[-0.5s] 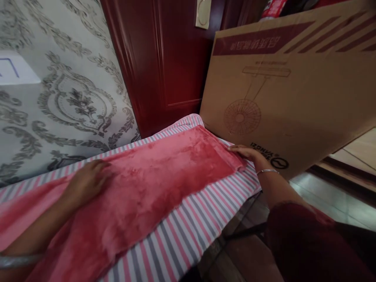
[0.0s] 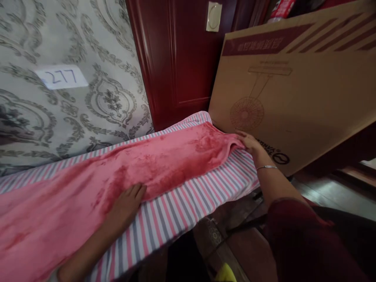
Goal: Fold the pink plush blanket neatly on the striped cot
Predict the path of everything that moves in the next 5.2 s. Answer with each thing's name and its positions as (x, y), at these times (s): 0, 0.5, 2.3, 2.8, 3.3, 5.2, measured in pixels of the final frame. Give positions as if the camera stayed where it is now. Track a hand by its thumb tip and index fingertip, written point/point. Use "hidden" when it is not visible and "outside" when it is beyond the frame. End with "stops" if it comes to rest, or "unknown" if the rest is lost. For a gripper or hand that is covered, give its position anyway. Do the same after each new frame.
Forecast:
pink plush blanket: (97, 192) (102, 183) (100, 189) (105, 193) (101, 202) (133, 190)
left hand: (136, 200)/(146, 190) (131, 202)/(143, 195) (128, 218)/(131, 207) (100, 231)/(113, 219) (114, 238)/(124, 223) (125, 155)/(121, 158)
right hand: (233, 139)/(233, 132) (241, 141)/(237, 141) (241, 149)/(245, 152) unknown

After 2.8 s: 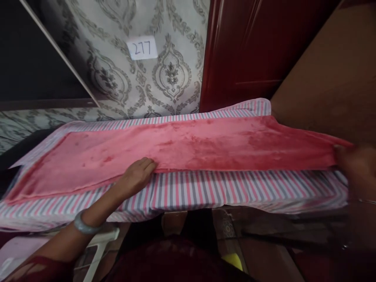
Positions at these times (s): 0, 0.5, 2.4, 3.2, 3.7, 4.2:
pink plush blanket: (156, 147) (151, 153) (171, 154) (174, 152) (170, 155) (170, 156)
left hand: (150, 171)/(158, 167) (158, 179)/(164, 173) (171, 123)/(166, 126) (170, 122)/(165, 125) unknown

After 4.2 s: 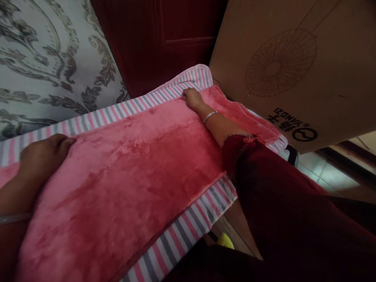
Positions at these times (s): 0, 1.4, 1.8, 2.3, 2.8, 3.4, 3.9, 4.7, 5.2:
pink plush blanket: (112, 184) (106, 163) (107, 164) (110, 163) (113, 162) (125, 159) (123, 160) (116, 161) (145, 158)
right hand: (182, 94)/(181, 95) (259, 123)/(259, 126) (262, 124)/(263, 124) (260, 127)/(264, 121) (236, 102)/(231, 96) (216, 95)/(214, 98) (211, 95)/(213, 96) (214, 89)/(212, 94) (212, 91)/(213, 89)

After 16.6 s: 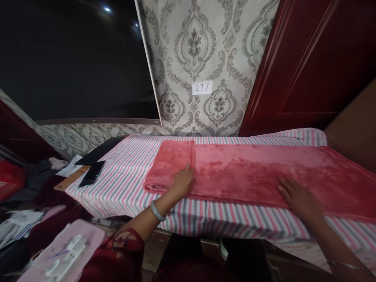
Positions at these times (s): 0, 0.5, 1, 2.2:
pink plush blanket: (235, 171) (229, 173) (235, 170) (243, 169)
left hand: (188, 178)/(192, 176) (184, 188)/(190, 180) (185, 189)/(191, 181) (196, 190)/(200, 183)

